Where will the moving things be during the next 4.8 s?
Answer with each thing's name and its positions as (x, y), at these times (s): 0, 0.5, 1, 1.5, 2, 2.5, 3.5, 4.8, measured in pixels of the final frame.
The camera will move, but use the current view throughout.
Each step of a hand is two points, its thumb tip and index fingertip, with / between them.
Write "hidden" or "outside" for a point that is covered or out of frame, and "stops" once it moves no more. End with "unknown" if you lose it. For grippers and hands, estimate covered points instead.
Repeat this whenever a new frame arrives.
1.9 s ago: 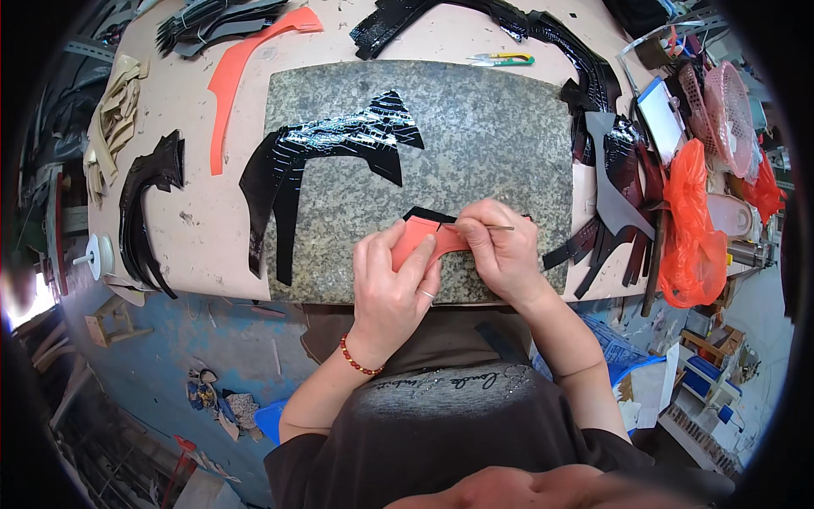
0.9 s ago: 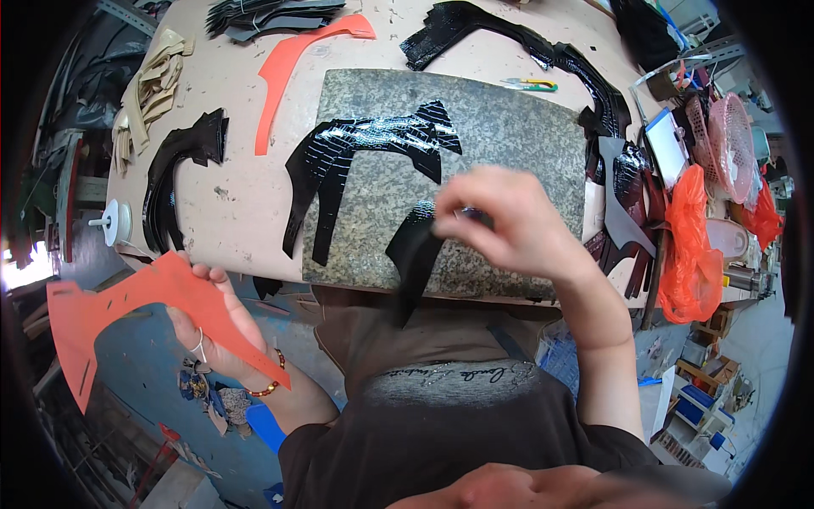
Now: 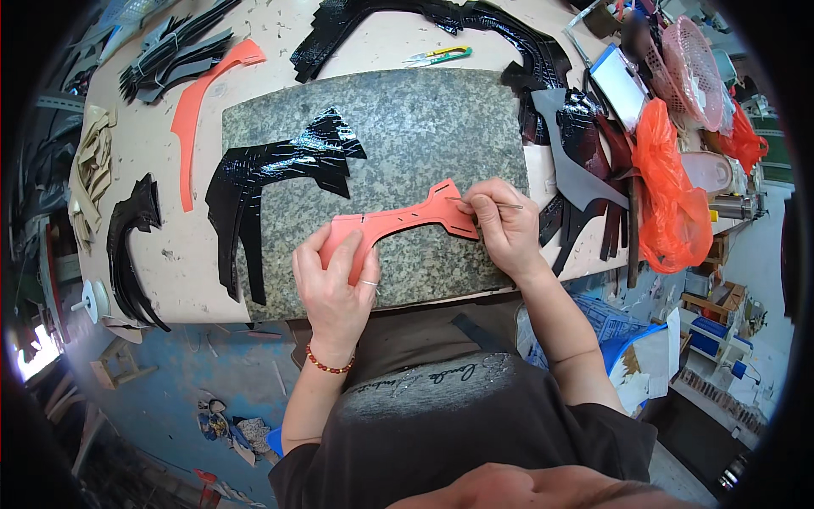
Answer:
orange slotted pattern template: (388, 223) (389, 224) (383, 224) (378, 224) (353, 235) (154, 323) (165, 289) (405, 230)
thin silver marking pen: (493, 204) (478, 195) (496, 234) (438, 197) hidden hidden hidden (512, 214)
glossy black leather piece: (382, 219) (382, 219) (382, 219) (382, 219) (382, 219) (253, 174) (263, 173) (263, 173)
glossy black leather piece: hidden hidden hidden hidden hidden hidden outside (385, 215)
right hand: (474, 195)/(471, 200) (450, 190)/(452, 192) (466, 224)/(471, 228) (411, 199)/(409, 207) (405, 187)/(413, 172) (259, 157)/(273, 134) (340, 5)/(370, 18) (490, 204)/(484, 213)

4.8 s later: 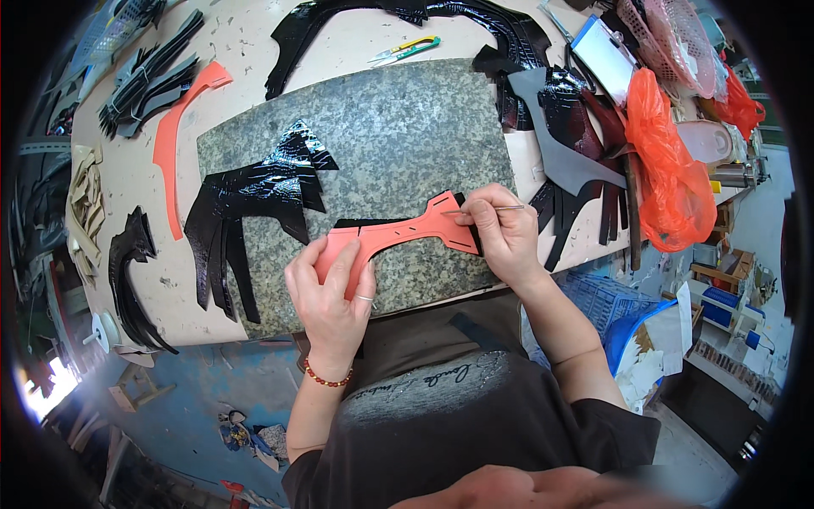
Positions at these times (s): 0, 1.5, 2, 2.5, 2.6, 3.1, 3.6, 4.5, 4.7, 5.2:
orange slotted pattern template: (388, 235) (386, 232) (350, 242) (336, 254) (364, 242) (381, 236) (369, 245) (179, 322) (170, 318) (129, 406)
thin silver marking pen: (496, 209) (488, 250) (367, 390) (338, 443) (373, 449) (398, 285) (408, 221) hidden hidden hidden
glossy black leather piece: (382, 223) (382, 223) (382, 223) (382, 223) (382, 223) (382, 223) (382, 223) (360, 234) (360, 246) (202, 228)
left hand: (365, 267)/(355, 244) (365, 262)/(356, 241) (363, 268)/(350, 243) (368, 266)/(355, 242) (368, 265)/(355, 243) (378, 262)/(366, 240) (375, 269)/(364, 244) (194, 346)/(183, 320) (192, 345)/(193, 300) (148, 415)/(128, 377)
right hand: (471, 201)/(467, 210) (468, 241)/(474, 245) (381, 361)/(371, 331) (162, 317)/(130, 279) (159, 307)/(128, 271) (482, 293)/(493, 283) (375, 232)/(379, 228) (384, 249)/(384, 220) (393, 267)/(388, 248) (208, 228)/(227, 209)

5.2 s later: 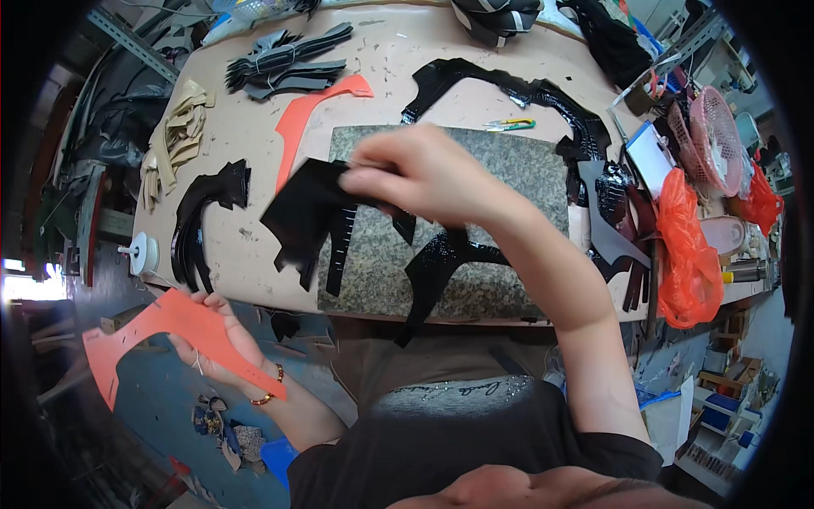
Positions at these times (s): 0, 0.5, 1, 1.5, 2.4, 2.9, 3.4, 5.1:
orange slotted pattern template: (159, 317) (465, 266) (471, 258) (470, 256) (455, 252) (272, 256) (265, 291) (449, 282)
thin silver marking pen: hidden (560, 220) (561, 255) (587, 274) (484, 234) hidden hidden hidden
glossy black leather piece: (324, 197) (353, 185) (353, 185) (353, 185) (353, 185) (353, 185) hidden hidden
glossy black leather piece: (448, 252) (448, 252) hidden hidden hidden (430, 268) (351, 184) (351, 184)
glossy black leather piece: hidden hidden hidden hidden hidden (448, 75) (438, 75) (456, 264)
left hand: (178, 334)/(173, 291) (440, 288)/(435, 266) (445, 275)/(444, 255) (446, 273)/(445, 254) (451, 271)/(449, 252) (286, 287)/(276, 268) (260, 315)/(245, 300) (422, 302)/(420, 278)
right hand: (363, 189)/(378, 184) (565, 198)/(543, 221) (544, 244)/(536, 253) (562, 258)/(555, 264) (468, 231)/(471, 234) (462, 273)/(467, 259) (440, 89)/(448, 76) (557, 249)/(561, 232)

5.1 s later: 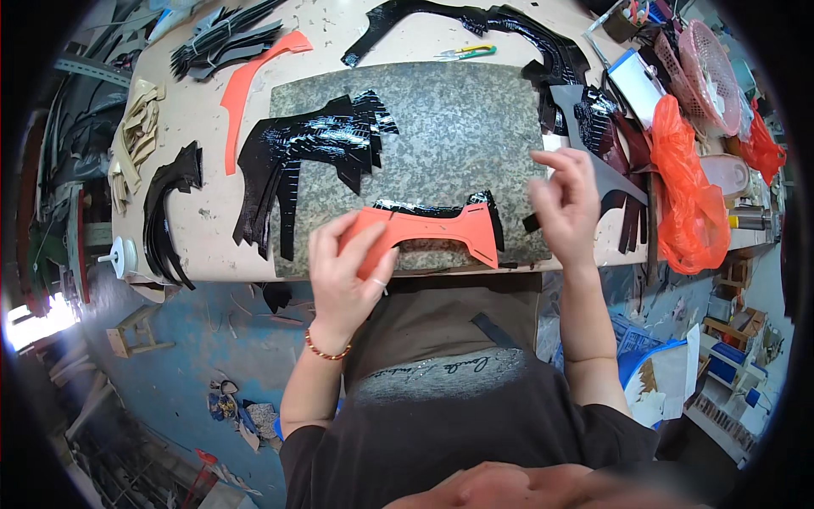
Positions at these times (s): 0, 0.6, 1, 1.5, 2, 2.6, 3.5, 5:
orange slotted pattern template: (412, 228) (424, 220) (424, 219) (425, 217) (404, 217) (231, 205) (377, 148) (425, 219)
thin silver marking pen: hidden (520, 211) (498, 207) (467, 201) (435, 197) hidden hidden (519, 209)
glossy black leather piece: (417, 207) hidden hidden hidden hidden (399, 224) (409, 236) (311, 128)
left hand: (385, 253)/(377, 227) (399, 242)/(394, 221) (401, 240)/(396, 220) (402, 239)/(397, 219) (406, 238)/(400, 217) (249, 245)/(267, 205) (360, 170)/(379, 161) (401, 243)/(393, 222)
right hand: (534, 181)/(537, 162) (502, 201)/(499, 208) (538, 197)/(532, 210) (550, 222)/(538, 235) (412, 195)/(418, 200) (430, 228)/(425, 203) (446, 246)/(442, 244) (507, 201)/(507, 205)

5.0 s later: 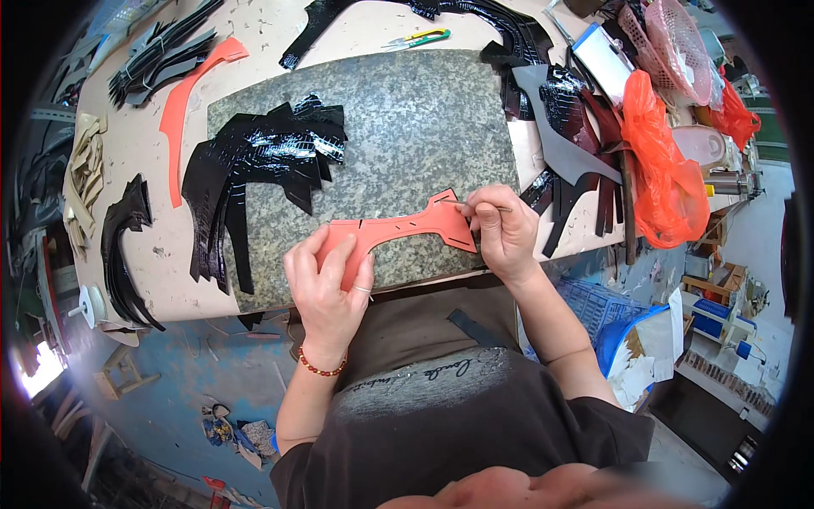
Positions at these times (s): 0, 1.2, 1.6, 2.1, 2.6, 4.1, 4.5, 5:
orange slotted pattern template: (385, 229) (384, 228) (372, 233) (250, 230) (154, 337) (341, 233) (106, 320) (391, 252)
thin silver marking pen: (487, 207) (516, 209) (392, 210) hidden hidden hidden hidden hidden
glossy black leather piece: hidden hidden hidden (351, 238) (212, 183) (248, 144) stops
glossy black leather piece: hidden hidden hidden hidden (272, 17) outside (371, 251) (390, 229)
left hand: (363, 259)/(350, 239) (367, 257)/(354, 237) (369, 256)/(356, 236) (251, 274)/(234, 256) (185, 343)/(169, 333) (312, 259)/(291, 243) (143, 323)/(129, 301) (368, 280)/(354, 254)
right hand: (473, 202)/(472, 204) (516, 202)/(492, 212) (372, 216)/(380, 216) (409, 198)/(407, 184) (246, 168)/(260, 152) outside (453, 225)/(455, 206) (504, 181)/(499, 175)

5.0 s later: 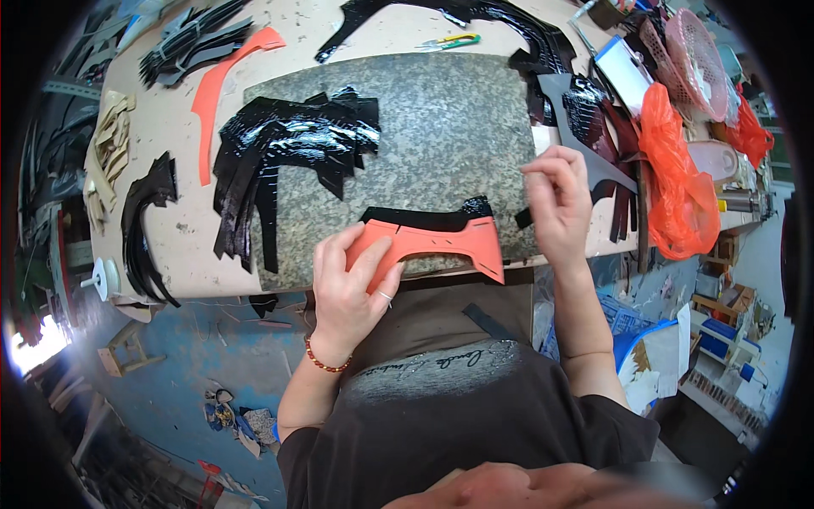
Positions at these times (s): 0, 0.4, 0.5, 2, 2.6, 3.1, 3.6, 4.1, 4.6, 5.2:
orange slotted pattern template: (416, 242) (419, 224) (419, 224) (418, 224) (408, 222) (412, 219) (208, 223) (257, 154) (221, 242) (419, 224)
thin silver marking pen: hidden (510, 213) (507, 212) (559, 218) (449, 202) hidden hidden hidden hidden (526, 181)
glossy black leather piece: (417, 219) hidden hidden hidden hidden hidden (387, 228) (394, 228) (363, 12) (282, 121)
left hand: (391, 267)/(381, 240) (392, 250)/(385, 227) (393, 249)/(386, 226) (395, 248)/(388, 225) (398, 245)/(390, 224) (397, 243)/(386, 223) (225, 256)/(246, 212) (277, 208)/(308, 174) (249, 263)/(261, 220) (396, 251)/(384, 230)
right hand: (528, 180)/(523, 174) (500, 205)/(496, 214) (500, 204)/(496, 212) (563, 215)/(536, 220) (416, 205)/(422, 204) (429, 181)/(438, 184) (420, 235)/(413, 210) (428, 233)/(427, 230) (452, 47)/(462, 29) (539, 160)/(513, 177)

